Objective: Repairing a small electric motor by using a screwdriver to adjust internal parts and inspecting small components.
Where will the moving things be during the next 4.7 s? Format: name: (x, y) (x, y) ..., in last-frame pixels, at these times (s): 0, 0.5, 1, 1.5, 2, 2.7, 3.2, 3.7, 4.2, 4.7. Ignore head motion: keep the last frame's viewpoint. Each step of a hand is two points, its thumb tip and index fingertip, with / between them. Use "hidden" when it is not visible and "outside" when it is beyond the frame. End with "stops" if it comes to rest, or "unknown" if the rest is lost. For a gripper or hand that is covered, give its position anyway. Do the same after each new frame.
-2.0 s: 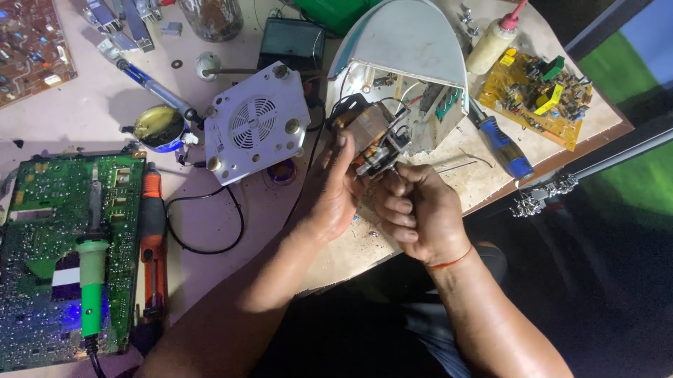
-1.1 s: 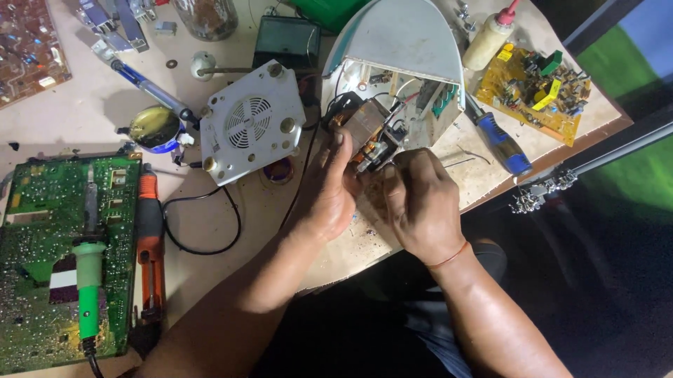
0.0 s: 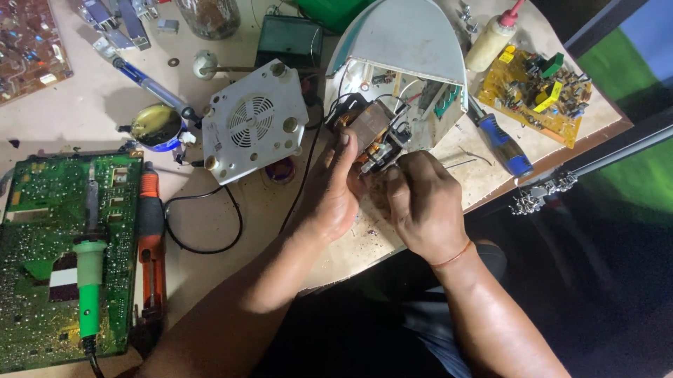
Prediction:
small electric motor with copper windings: (370, 130) (368, 130) (370, 132) (367, 128) (371, 131) (374, 132) (372, 138) (380, 153) (385, 158) (372, 172)
left hand: (360, 138)/(368, 128) (356, 135)/(366, 131) (356, 144)/(362, 126) (352, 131)/(363, 126) (365, 134)/(361, 150) (362, 131)/(365, 141) (365, 149)/(364, 150) (404, 187)/(359, 132) (401, 195)/(361, 130) (370, 202)/(385, 137)
right hand: (397, 170)/(397, 173) (400, 166)/(396, 172) (404, 168)/(397, 186) (401, 166)/(394, 180) (399, 173)/(400, 178) (398, 171)/(399, 176) (404, 170)/(387, 186) (403, 186)/(398, 199) (447, 180)/(444, 153) (426, 191)/(427, 166)

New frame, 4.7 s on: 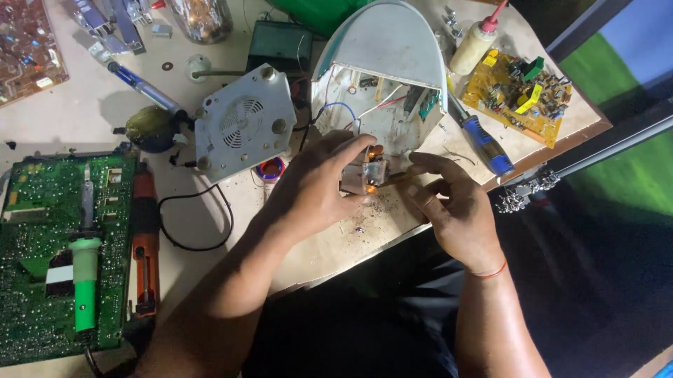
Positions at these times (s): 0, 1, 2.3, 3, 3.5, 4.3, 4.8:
small electric motor with copper windings: (363, 169) (350, 191) (343, 180) stops
left hand: (361, 198)/(375, 135) (338, 219)/(368, 169) (360, 274)/(331, 221) (361, 272)/(329, 221) (364, 277)/(329, 221) (366, 275)/(331, 217) (358, 276)/(329, 227)
right hand: (414, 186)/(415, 163) (433, 169)/(433, 150) outside (444, 51)/(460, 45) (454, 35)/(455, 37) (473, 41)/(474, 44) (505, 85)/(503, 92)

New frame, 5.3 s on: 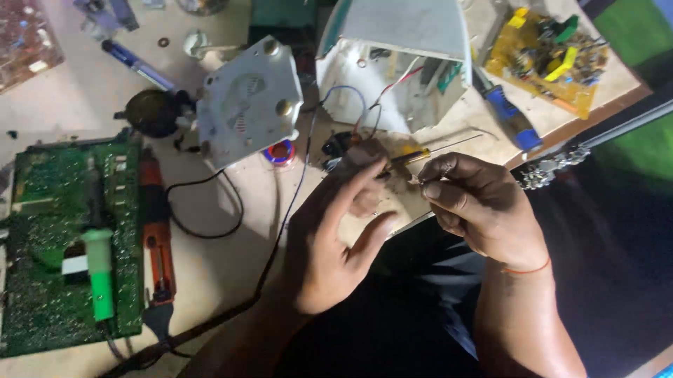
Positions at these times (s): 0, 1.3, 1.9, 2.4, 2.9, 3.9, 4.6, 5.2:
carbon brush with coil spring: (415, 183) (381, 200) (386, 204) (381, 213) (378, 209) (365, 201) (356, 209) (355, 204)
left hand: (393, 220)/(382, 165) (379, 212)/(379, 200) (378, 216)/(382, 202) (372, 232)/(378, 214) (369, 227)/(374, 214) (359, 226)/(358, 217) (351, 223)/(351, 216) (347, 231)/(349, 216)
right hand: (428, 190)/(424, 180) (438, 163)/(456, 160) (412, 217)/(414, 179) (389, 217)/(386, 205) (401, 212)/(397, 193) (481, 70)/(473, 61) (506, 52)/(506, 78) (392, 218)/(400, 206)

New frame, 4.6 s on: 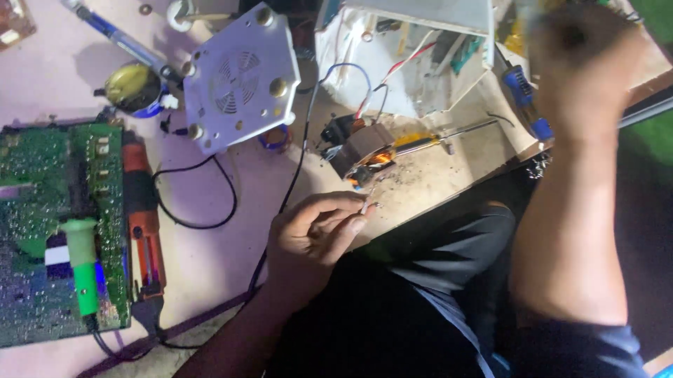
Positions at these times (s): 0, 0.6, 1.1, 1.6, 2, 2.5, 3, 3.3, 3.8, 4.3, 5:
flat metal cutter blade: hidden (400, 195) (373, 221) (372, 222) (373, 219) (376, 220) (380, 223) (381, 221) (391, 220) stops
left hand: (360, 218)/(360, 210) (355, 227)/(357, 211) (367, 225)/(361, 215) (368, 227)/(360, 219) (371, 224)/(365, 216) (367, 224)/(359, 215) (365, 230)/(361, 221) (361, 228)/(358, 217) (367, 229)/(363, 219) stops
right hand: (544, 27)/(541, 59) (404, 213)/(414, 201) (379, 222)/(389, 224) (381, 224)/(389, 226) (382, 218)/(389, 222) (388, 222)/(395, 227) (391, 226)/(401, 229) (392, 224)/(400, 227) (397, 221)/(410, 223) (384, 219)/(395, 213) (384, 220)/(391, 214)

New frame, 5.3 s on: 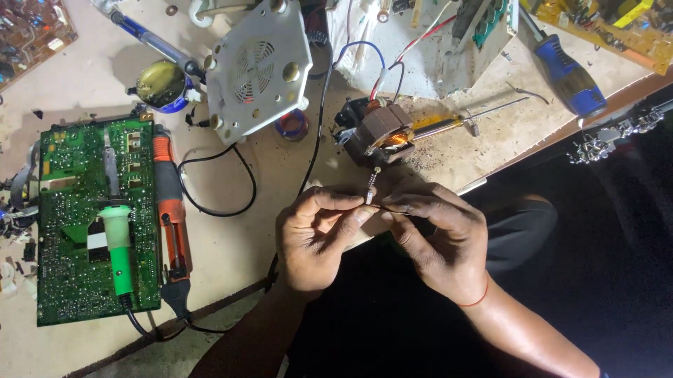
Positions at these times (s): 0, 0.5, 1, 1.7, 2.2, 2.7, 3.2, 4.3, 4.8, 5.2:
flat metal cutter blade: (386, 209) (388, 209) (398, 206) (398, 206) (396, 207) (400, 208) (400, 205) (394, 209) (393, 209) (391, 200)
left hand: (366, 213)/(360, 203) (367, 214)/(361, 206) (372, 217)/(366, 208) (374, 216)/(368, 206) (375, 217)/(369, 207) (377, 221)/(371, 211) (376, 219)/(367, 209) (367, 214)/(363, 202) (363, 217)/(361, 205) (355, 207)/(361, 191)
right hand: (383, 214)/(388, 210) (382, 212)/(385, 207) (389, 213)/(394, 207) (388, 212)/(393, 206) (388, 214)/(390, 207) (388, 215)/(393, 206) (393, 206)/(400, 204) (387, 213)/(391, 209) (383, 212)/(386, 205) (388, 209)/(399, 201)

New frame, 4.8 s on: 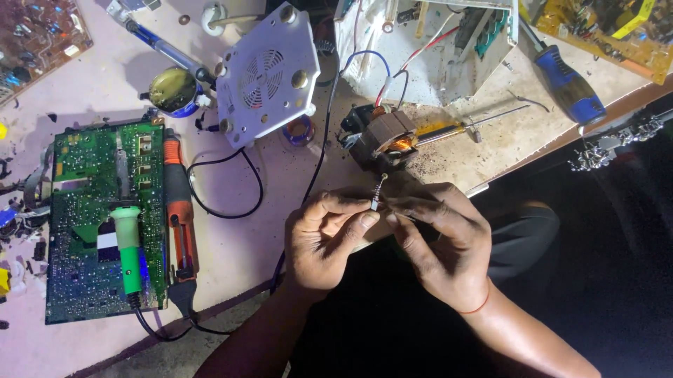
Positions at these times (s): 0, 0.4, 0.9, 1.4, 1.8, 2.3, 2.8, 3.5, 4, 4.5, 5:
left hand: (368, 219)/(366, 208) (360, 209)/(366, 194) (367, 213)/(367, 188) (370, 216)/(370, 195) (369, 218)/(370, 200) (368, 220)/(368, 204) (370, 221)/(366, 209) (371, 221)/(369, 211) stops
right hand: (388, 214)/(390, 207) (392, 212)/(403, 203) (392, 213)/(402, 207) (392, 213)/(397, 209) (394, 214)/(396, 209) (389, 228)/(392, 219) (393, 220)/(395, 209) (397, 219)/(403, 215) (396, 221)/(400, 213) (393, 227)/(395, 221) (398, 222)/(406, 216)

